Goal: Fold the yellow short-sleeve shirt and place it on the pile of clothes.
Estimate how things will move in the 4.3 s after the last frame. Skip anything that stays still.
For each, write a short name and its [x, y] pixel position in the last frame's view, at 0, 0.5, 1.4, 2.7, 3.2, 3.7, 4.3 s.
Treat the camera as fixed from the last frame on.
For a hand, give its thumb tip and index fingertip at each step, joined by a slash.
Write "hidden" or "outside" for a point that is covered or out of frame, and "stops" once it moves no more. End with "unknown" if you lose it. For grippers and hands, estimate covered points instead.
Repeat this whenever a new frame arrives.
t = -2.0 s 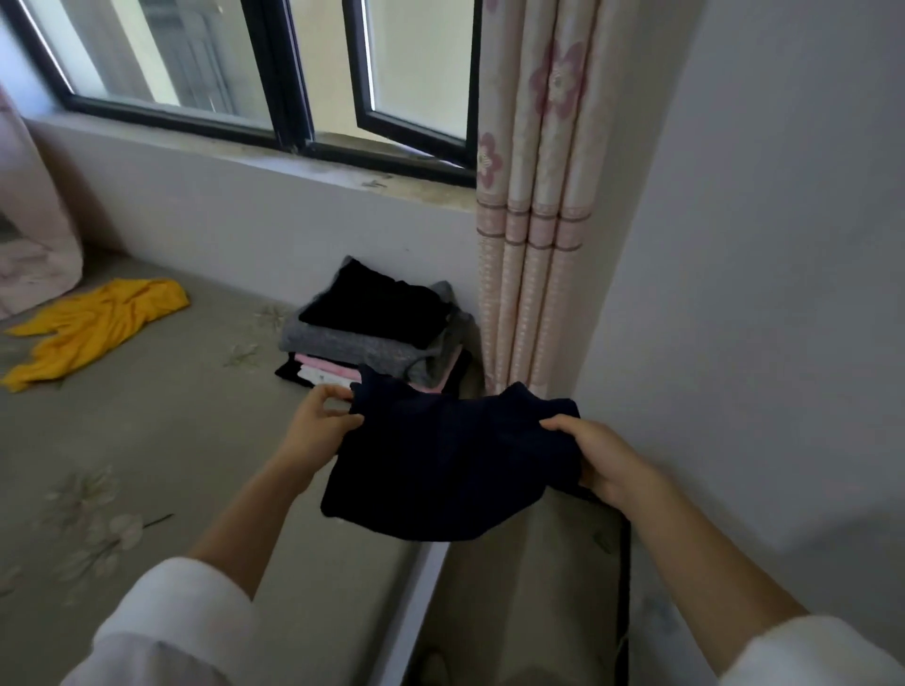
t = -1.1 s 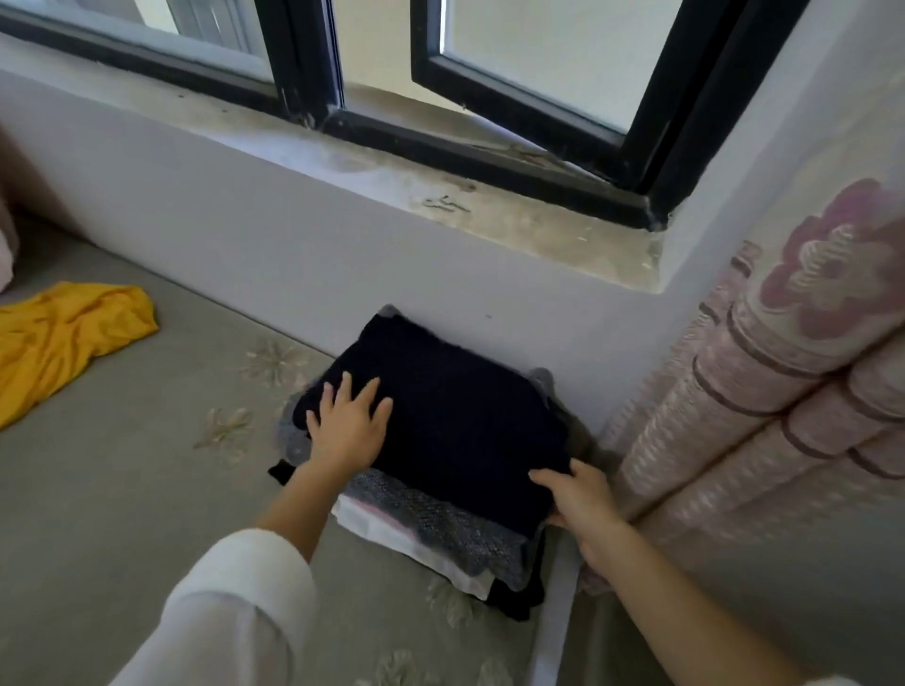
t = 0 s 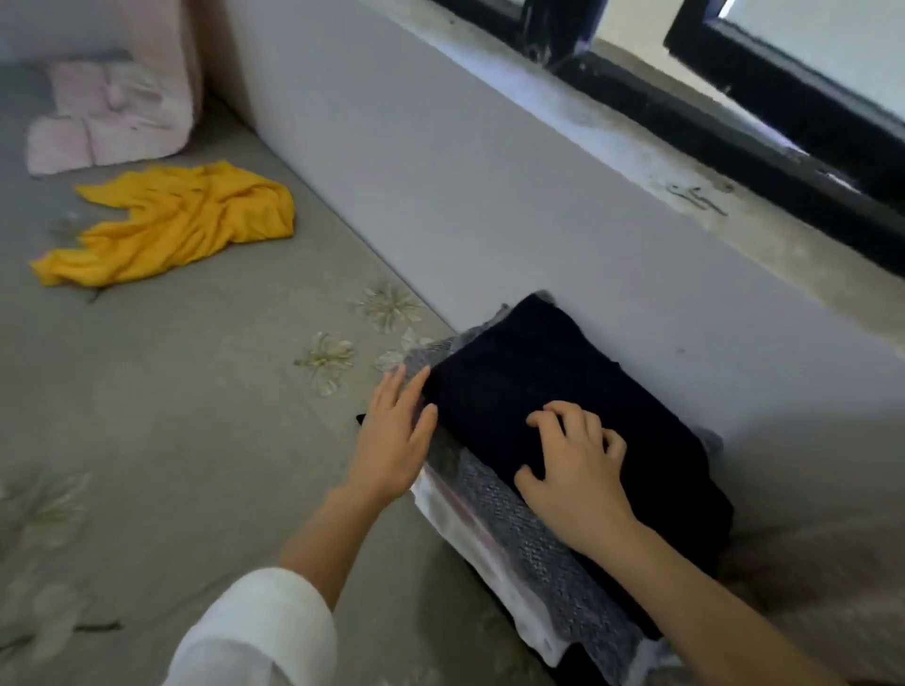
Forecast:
yellow short-sleeve shirt: [181, 216] [181, 216] [210, 208] [271, 589] [309, 679] [278, 639] [290, 654]
left hand: [435, 400]/[427, 361] [173, 470]/[146, 457] [125, 385]/[86, 372] outside outside outside outside
right hand: [519, 461]/[524, 415] [265, 446]/[267, 416] [138, 279]/[138, 254] outside [299, 645]/[288, 580] [295, 544]/[307, 567] outside/[324, 655]

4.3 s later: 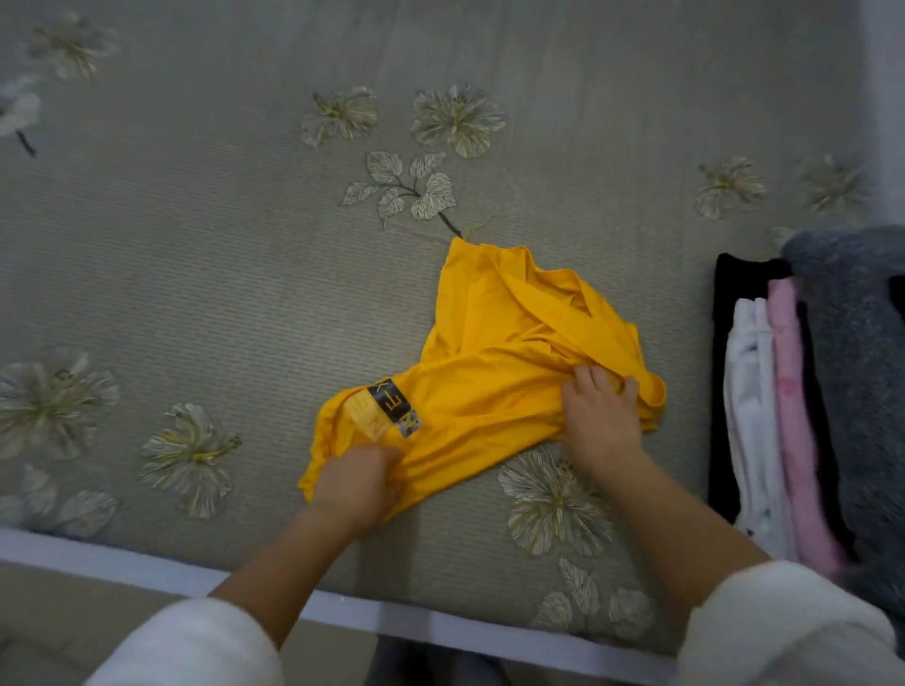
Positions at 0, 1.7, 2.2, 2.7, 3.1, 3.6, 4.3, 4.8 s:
yellow short-sleeve shirt: [495, 375] hidden [83, 115] [247, 273] [283, 284] [318, 309] [324, 332] [325, 273]

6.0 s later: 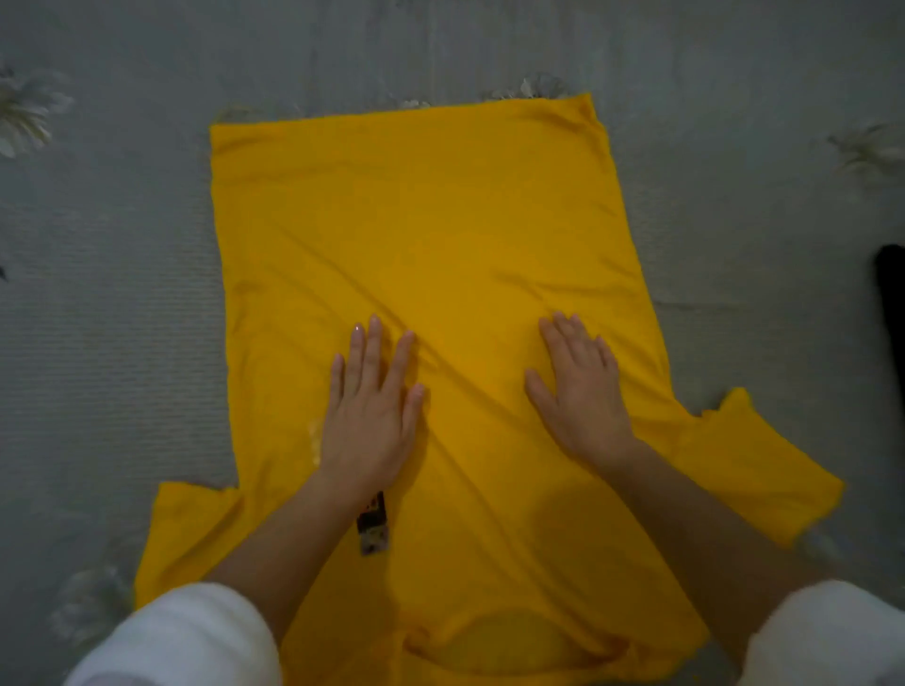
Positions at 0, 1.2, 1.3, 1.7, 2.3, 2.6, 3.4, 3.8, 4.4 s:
yellow short-sleeve shirt: [452, 396] [470, 445] [468, 436] [467, 420] [462, 463] [464, 448] [477, 441] [524, 572] [496, 449]
left hand: [421, 382]/[404, 328] [503, 629]/[498, 569] [436, 628]/[416, 574] [216, 616]/[173, 631] outside/[358, 627] outside/[407, 611] outside/[410, 685] outside [338, 373]/[351, 406]
right hand: [529, 372]/[543, 322] [627, 567]/[626, 509] [601, 560]/[607, 493] [479, 569]/[505, 493] [548, 605]/[541, 530] [660, 661]/[622, 569] [645, 636]/[623, 597] outside [610, 356]/[629, 372]

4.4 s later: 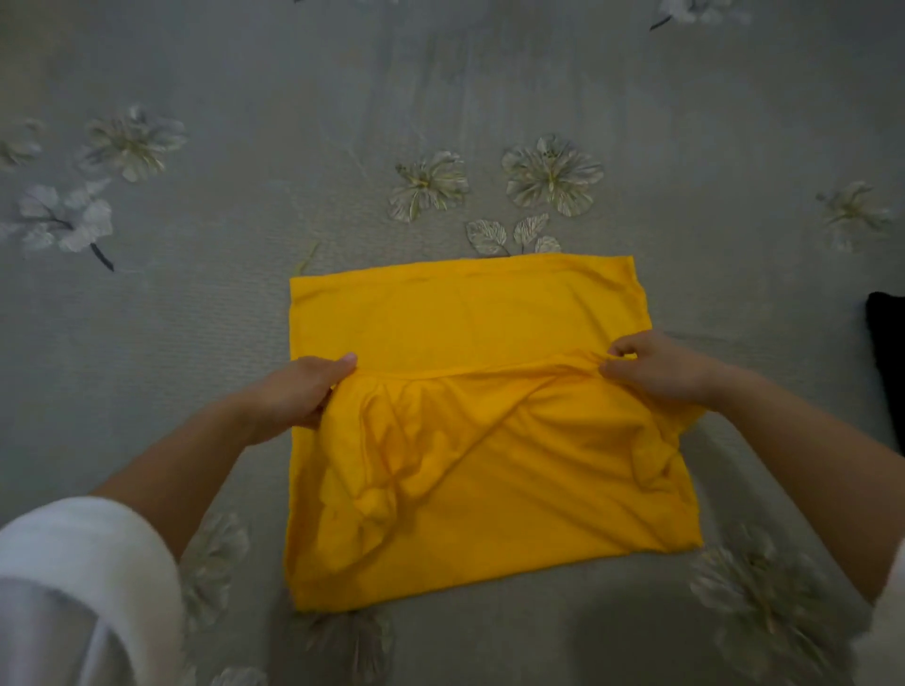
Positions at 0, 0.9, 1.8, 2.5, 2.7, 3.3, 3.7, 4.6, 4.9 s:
yellow short-sleeve shirt: [488, 431] [485, 387] [480, 381] [473, 389] [437, 391] [375, 392] [368, 402] [386, 411] [457, 445]
left hand: [361, 354]/[369, 387] [340, 329]/[332, 305] [417, 368]/[409, 322] [381, 481]/[359, 435] [358, 458]/[366, 438] [333, 448]/[314, 426] [307, 427]/[311, 408] [358, 508]/[356, 522] [427, 488]/[430, 498]
right hand: [596, 363]/[612, 378] [613, 292]/[624, 294] [572, 412]/[582, 370] [639, 409]/[643, 416] [543, 364]/[568, 371] [387, 426]/[386, 416] [342, 308]/[346, 311] [502, 443]/[513, 452] [605, 432]/[605, 442]

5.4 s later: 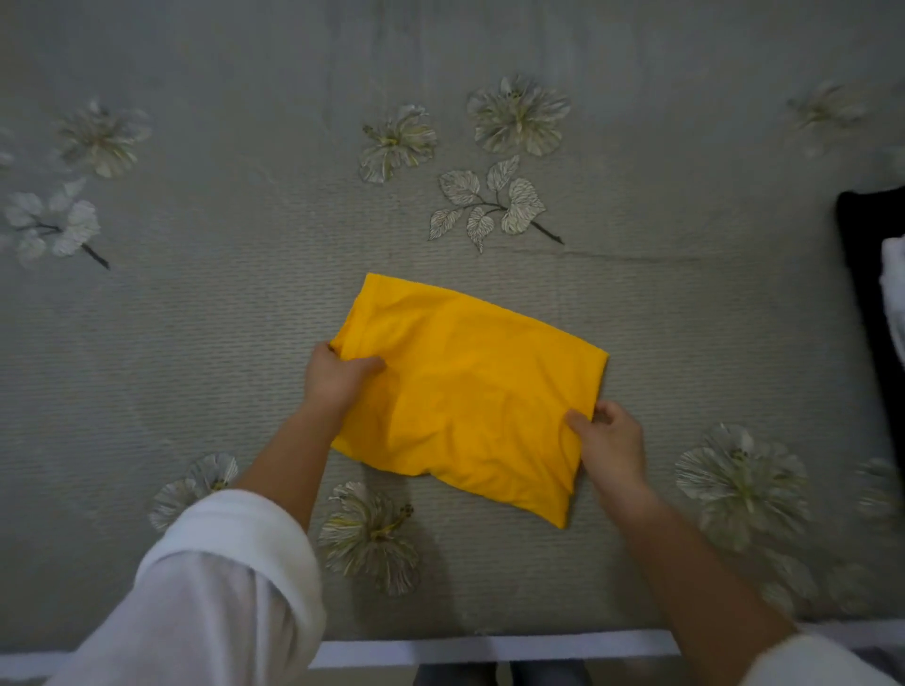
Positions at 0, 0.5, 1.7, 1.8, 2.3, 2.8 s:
yellow short-sleeve shirt: [470, 396] [749, 521] outside outside outside outside
left hand: [381, 358]/[344, 346] [681, 401]/[716, 385] outside outside outside outside
right hand: [567, 412]/[572, 409] outside outside outside outside outside

